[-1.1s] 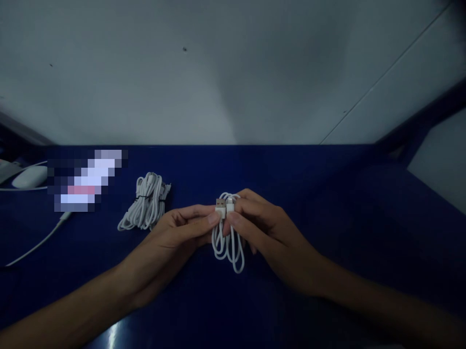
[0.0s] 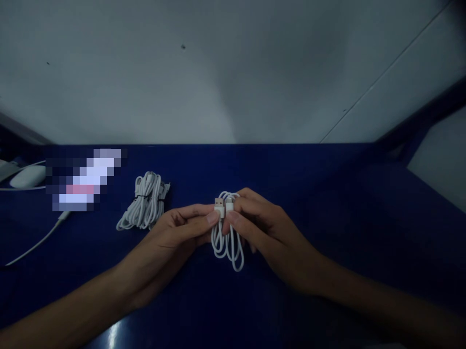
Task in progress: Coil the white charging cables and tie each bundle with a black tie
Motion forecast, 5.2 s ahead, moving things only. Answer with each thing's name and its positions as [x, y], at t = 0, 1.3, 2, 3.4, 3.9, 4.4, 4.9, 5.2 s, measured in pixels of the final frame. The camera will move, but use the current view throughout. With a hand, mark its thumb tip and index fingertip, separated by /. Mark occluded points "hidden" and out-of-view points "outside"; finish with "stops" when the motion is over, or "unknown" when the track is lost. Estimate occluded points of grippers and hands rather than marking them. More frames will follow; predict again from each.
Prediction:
white USB charging cable: [227, 231] [227, 230] [228, 230] [229, 232] [231, 233] [238, 237] stops
left hand: [213, 215]/[229, 210] [216, 214]/[231, 208] [214, 215]/[230, 211] [216, 217]/[235, 209] [213, 209]/[235, 214] [224, 223]/[243, 220] [223, 220]/[219, 234] [222, 225]/[219, 234]
right hand: [225, 214]/[227, 240] [225, 215]/[227, 241] [225, 214]/[229, 241] [228, 210]/[229, 239] [233, 202]/[222, 223] [231, 212]/[238, 229] [224, 228]/[243, 234] [223, 227]/[246, 233]

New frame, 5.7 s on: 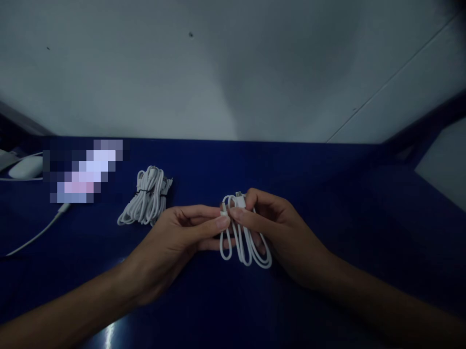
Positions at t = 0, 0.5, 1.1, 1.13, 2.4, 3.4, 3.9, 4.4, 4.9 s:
left hand: [229, 224]/[236, 216] [226, 210]/[244, 208] [227, 221]/[228, 229] [227, 221]/[228, 230] [229, 222]/[227, 229] [228, 224]/[226, 230] [228, 223]/[229, 229] [228, 222]/[230, 229] [229, 222]/[225, 234]

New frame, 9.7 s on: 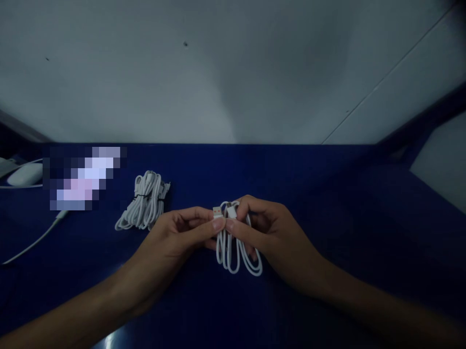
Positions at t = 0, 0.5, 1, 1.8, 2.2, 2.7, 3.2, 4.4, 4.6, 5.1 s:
left hand: [225, 224]/[229, 231] [225, 223]/[236, 226] [227, 222]/[237, 222] [223, 221]/[230, 218] [225, 222]/[233, 216] [225, 224]/[236, 217] [228, 225]/[237, 216] [230, 226]/[234, 217] stops

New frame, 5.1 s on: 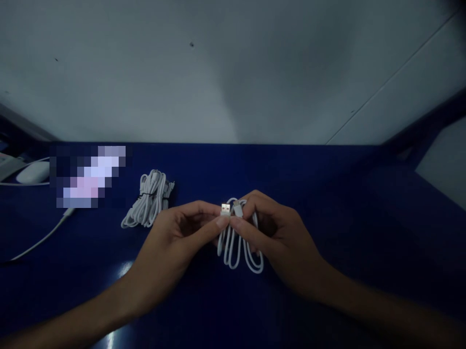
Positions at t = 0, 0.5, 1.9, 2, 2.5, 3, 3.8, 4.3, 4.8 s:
white USB charging cable: [239, 236] [242, 238] [241, 240] [242, 240] [242, 241] [241, 242] [241, 242] [237, 232] [237, 224]
left hand: [232, 224]/[239, 217] [231, 224]/[237, 219] [229, 223]/[238, 220] [229, 223]/[238, 220] [229, 223]/[238, 220] [228, 223]/[236, 222] [229, 222]/[238, 221] [222, 209]/[230, 212] [221, 207]/[224, 202]
right hand: [229, 220]/[248, 234] [230, 225]/[253, 239] [228, 224]/[252, 240] [228, 224]/[251, 239] [228, 225]/[251, 240] [229, 224]/[250, 239] [229, 223]/[252, 239] [241, 207]/[253, 232] [256, 189]/[250, 209]

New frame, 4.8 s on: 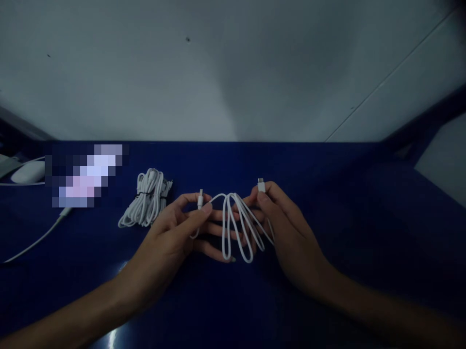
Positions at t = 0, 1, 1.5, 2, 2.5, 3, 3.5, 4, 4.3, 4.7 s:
white USB charging cable: [234, 223] [244, 230] [252, 234] [250, 239] [233, 224] [218, 227] [223, 227] [224, 218] [223, 216] [220, 212]
left hand: [219, 206]/[221, 201] [235, 223]/[238, 208] [241, 238]/[244, 224] [239, 246]/[239, 243] [223, 219]/[233, 214] [228, 213]/[244, 210] [227, 216]/[239, 205] [210, 195]/[228, 195] [208, 193]/[228, 197] [204, 189]/[224, 192]
right hand: [254, 187]/[248, 208] [242, 193]/[240, 210] [238, 199]/[234, 216] [233, 202]/[233, 228] [251, 187]/[225, 195] [239, 197]/[224, 195] [231, 207]/[216, 224] [238, 196]/[224, 206] [237, 195]/[226, 207] [237, 191]/[223, 206]

